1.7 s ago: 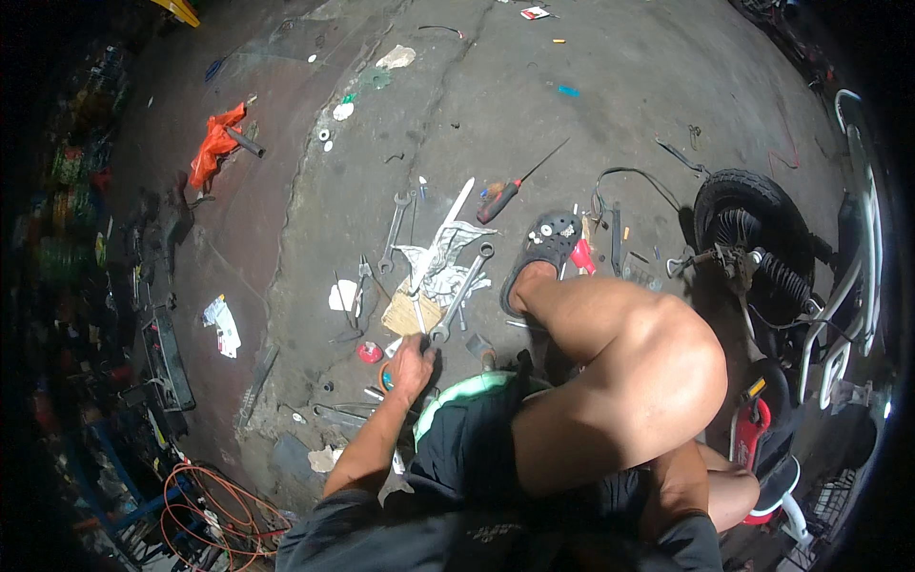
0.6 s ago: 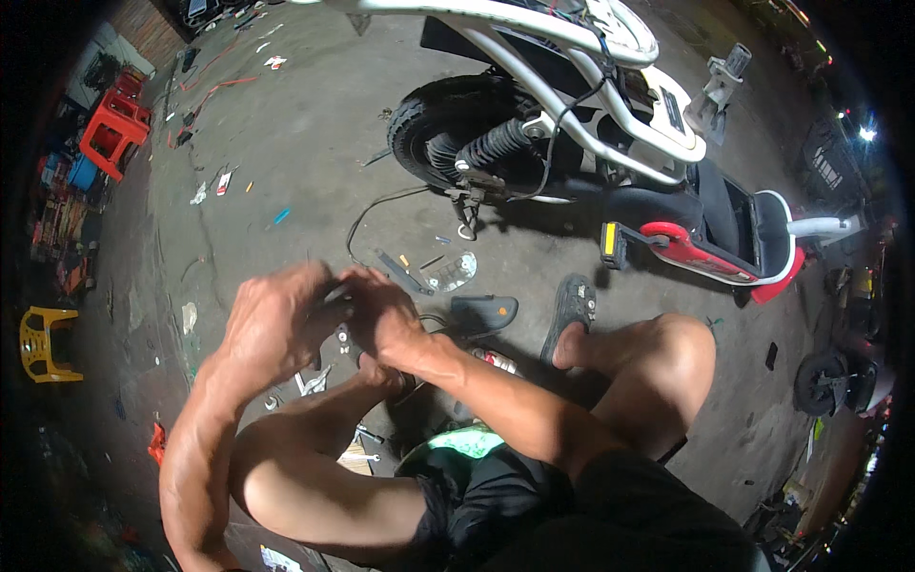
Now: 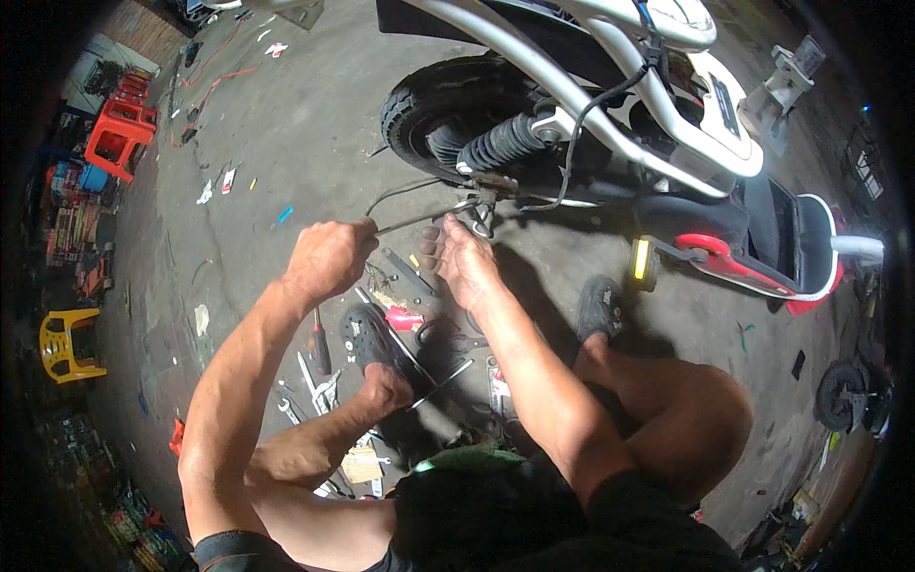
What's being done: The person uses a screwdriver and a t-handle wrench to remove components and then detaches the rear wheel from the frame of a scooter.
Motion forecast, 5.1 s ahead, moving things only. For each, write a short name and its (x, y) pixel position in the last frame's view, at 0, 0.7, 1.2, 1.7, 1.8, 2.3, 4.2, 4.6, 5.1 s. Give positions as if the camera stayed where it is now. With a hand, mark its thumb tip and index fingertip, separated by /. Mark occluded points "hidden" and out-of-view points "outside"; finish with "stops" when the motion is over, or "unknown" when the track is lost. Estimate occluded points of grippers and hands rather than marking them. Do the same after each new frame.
large silver combination wrench: (417, 219) (423, 206) (424, 207) (453, 229) (472, 242) (458, 207) (182, 300) (196, 290) (200, 293)
left hand: (374, 244)/(369, 240) (379, 212)/(382, 205) (384, 214)/(389, 209) (431, 260)/(418, 256) (468, 270)/(456, 272) (458, 183)/(488, 183) (200, 396)/(192, 384) (208, 387)/(198, 371) (211, 388)/(201, 372)
right hand: (448, 215)/(437, 222) (435, 205)/(426, 214) (444, 198)/(427, 209) (462, 232)/(467, 234) (486, 248)/(490, 242) (792, 413)/(805, 375) (506, 187)/(490, 197) (516, 187)/(491, 196) (504, 189)/(483, 196)

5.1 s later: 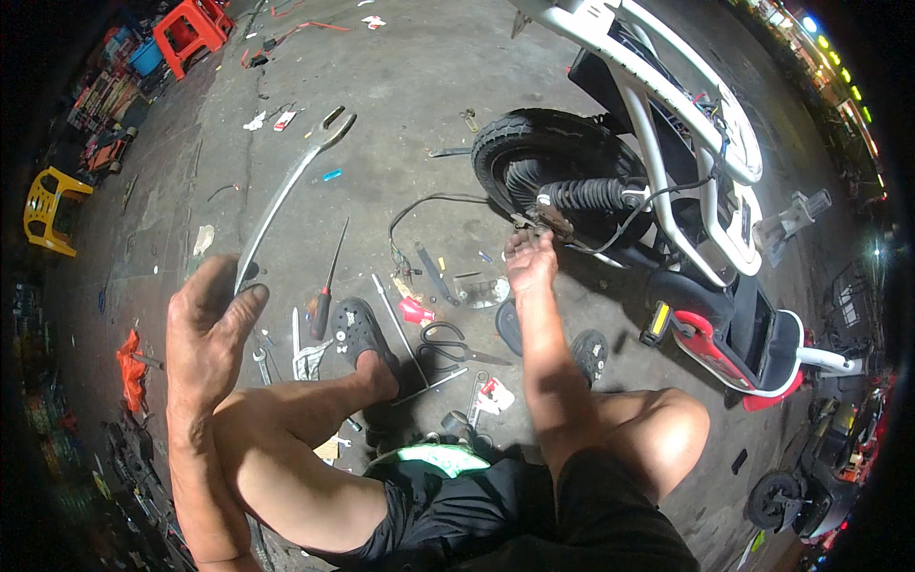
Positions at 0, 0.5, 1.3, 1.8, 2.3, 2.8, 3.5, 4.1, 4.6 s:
large silver combination wrench: (282, 196) (286, 193) (289, 193) (292, 199) (292, 200) (300, 203) stops
left hand: (261, 292)/(248, 273) (263, 293)/(251, 271) (266, 292)/(250, 265) (268, 290)/(256, 270) (271, 292)/(257, 274) stops

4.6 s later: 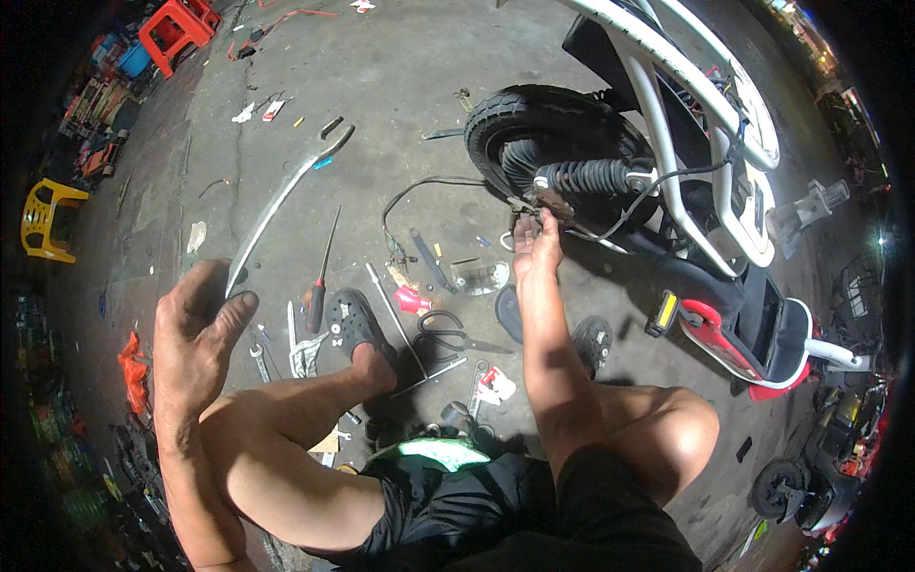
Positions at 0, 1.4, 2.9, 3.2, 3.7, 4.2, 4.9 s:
large silver combination wrench: (277, 202) (288, 328) (303, 331) stops
T-handle socket wrench: (397, 322) (397, 322) (399, 316) (400, 325) (431, 311) (493, 323) (530, 307)
left hand: (253, 298)/(237, 278) (286, 343)/(279, 333) (332, 389)/(330, 382) (264, 407)/(265, 402) (339, 433)/(316, 384) (452, 411)/(465, 363) (505, 368)/(502, 333)
right hand: (545, 209)/(541, 214) (421, 353)/(432, 352) (417, 347)/(419, 346) (409, 362)/(424, 356) (424, 332)/(416, 335) (477, 347)/(469, 348) (518, 316)/(518, 307)

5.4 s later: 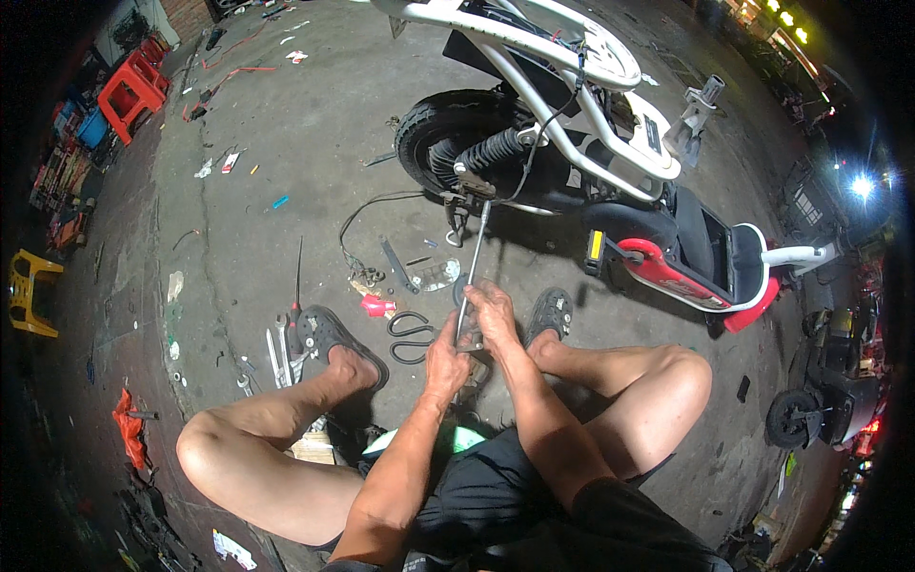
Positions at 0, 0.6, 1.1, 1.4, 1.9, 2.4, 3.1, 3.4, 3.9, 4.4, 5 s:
left hand: (467, 343)/(455, 312) (467, 341)/(451, 314) (440, 333)/(452, 332) (450, 336)/(462, 337) (440, 339)/(462, 347) (442, 341)/(458, 354) (442, 346)/(454, 354) (451, 343)/(459, 353) (472, 372)/(455, 345) (432, 334)/(470, 339) (452, 344)/(454, 351)
right hand: (467, 290)/(466, 281) (495, 320)/(465, 334) (430, 296)/(461, 283) (464, 276)/(457, 284) (463, 275)/(457, 283) (466, 276)/(463, 282) (468, 274)/(465, 280) (464, 275)/(467, 282) (460, 275)/(473, 281) (461, 282)/(455, 287) (457, 278)/(461, 285)

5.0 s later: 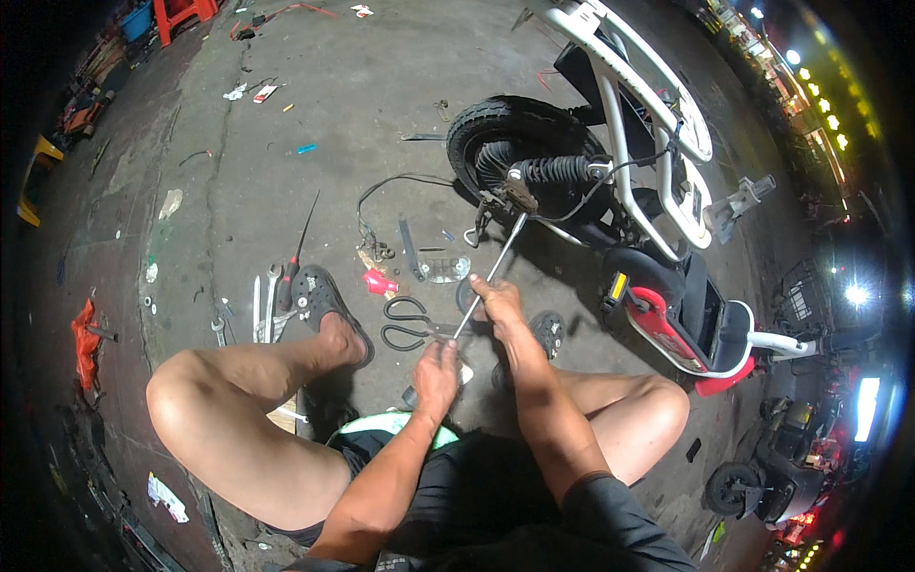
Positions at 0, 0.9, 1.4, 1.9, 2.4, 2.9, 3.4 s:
T-handle socket wrench: (490, 276) (490, 276) (487, 278) (486, 279) (490, 279) (169, 357) (172, 206)
left hand: (451, 342)/(449, 348) (460, 357)/(439, 332) (420, 341)/(407, 337) (459, 354)/(442, 330) (458, 338)/(464, 351) (208, 368)/(217, 387) (98, 306)/(114, 314)
right hand: (472, 278)/(472, 286) (471, 275)/(480, 278) (484, 268)/(479, 275) (487, 249)/(491, 269) (528, 220)/(516, 215) (436, 289)/(435, 290) (433, 261)/(430, 267)

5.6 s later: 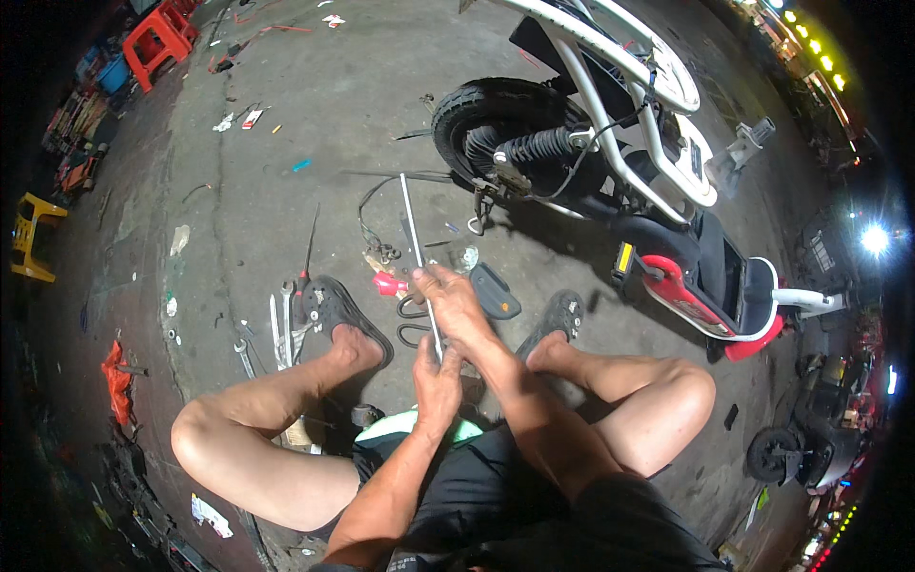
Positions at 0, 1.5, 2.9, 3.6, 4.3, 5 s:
T-handle socket wrench: (420, 262) (336, 259) (309, 259) (303, 168) stops
black scooter wheel with hub motor: (500, 137) (500, 137) (500, 137) (508, 135) (485, 133) (393, 201)
left hand: (454, 342)/(448, 331) (357, 308)/(368, 309) (321, 268)/(327, 262) (456, 78)/(450, 80) (444, 122)/(456, 98) (312, 254)/(319, 203)
right hand: (415, 274)/(416, 274) (527, 197)/(520, 194) (487, 140)/(507, 118) (636, 31)/(644, 47) (593, 73)/(638, 72) (577, 71)/(621, 76)

